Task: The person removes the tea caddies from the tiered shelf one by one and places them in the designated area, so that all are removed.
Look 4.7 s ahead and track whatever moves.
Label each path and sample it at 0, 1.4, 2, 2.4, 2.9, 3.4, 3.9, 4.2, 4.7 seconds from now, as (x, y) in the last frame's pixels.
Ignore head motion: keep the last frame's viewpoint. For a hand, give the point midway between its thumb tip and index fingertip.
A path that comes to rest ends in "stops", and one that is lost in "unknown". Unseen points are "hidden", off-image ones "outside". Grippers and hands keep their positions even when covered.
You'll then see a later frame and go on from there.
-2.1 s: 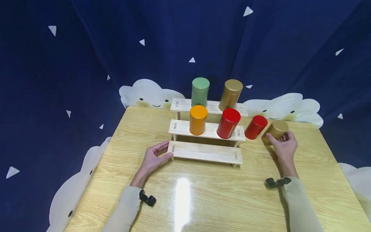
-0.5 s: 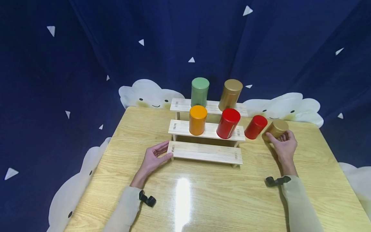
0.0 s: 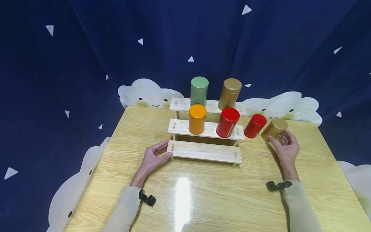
right hand: (278, 133) (274, 137) (262, 136) (256, 134) (249, 132) (242, 131) (237, 129) (234, 128) (231, 125)

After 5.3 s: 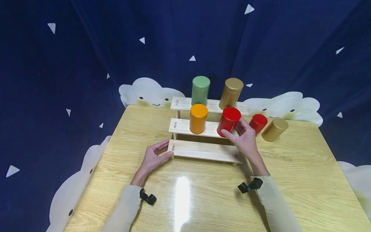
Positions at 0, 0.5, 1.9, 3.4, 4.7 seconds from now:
red cylindrical tea caddy: (229, 122) (229, 122) (235, 124) (256, 126) (272, 132)
right hand: (228, 124) (228, 123) (234, 125) (255, 126) (271, 132)

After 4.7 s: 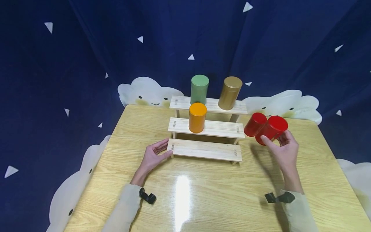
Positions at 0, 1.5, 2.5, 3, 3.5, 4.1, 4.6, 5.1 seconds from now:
red cylindrical tea caddy: (271, 130) (287, 139) (291, 135) (292, 132) stops
right hand: (270, 130) (286, 139) (290, 134) (290, 131) (290, 131) (293, 131) (300, 135) (299, 137)

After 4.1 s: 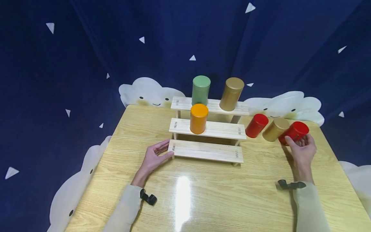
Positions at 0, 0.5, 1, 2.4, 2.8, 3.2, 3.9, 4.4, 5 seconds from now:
right hand: (295, 133) (302, 137) (301, 139) (268, 135) (257, 134) (249, 133) (236, 132) (226, 129) (214, 126)

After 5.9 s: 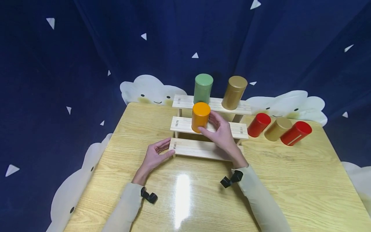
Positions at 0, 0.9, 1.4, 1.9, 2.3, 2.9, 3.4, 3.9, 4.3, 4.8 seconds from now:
orange cylindrical tea caddy: (201, 117) (201, 118) (200, 119) (201, 120) (207, 120) (219, 121) (229, 122) (237, 122) (247, 123) (257, 123)
right hand: (203, 120) (201, 119) (200, 120) (201, 120) (206, 121) (219, 122) (229, 122) (237, 124) (247, 124) (256, 123)

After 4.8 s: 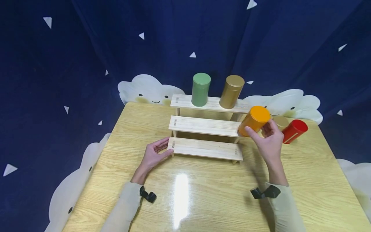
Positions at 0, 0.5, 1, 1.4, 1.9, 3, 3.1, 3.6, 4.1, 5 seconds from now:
orange cylindrical tea caddy: (254, 121) (262, 121) (266, 124) (266, 128) (263, 131) (260, 137) stops
right hand: (253, 122) (261, 122) (265, 123) (266, 126) (263, 131) (260, 136) (260, 136) (261, 137) (260, 138) (264, 138)

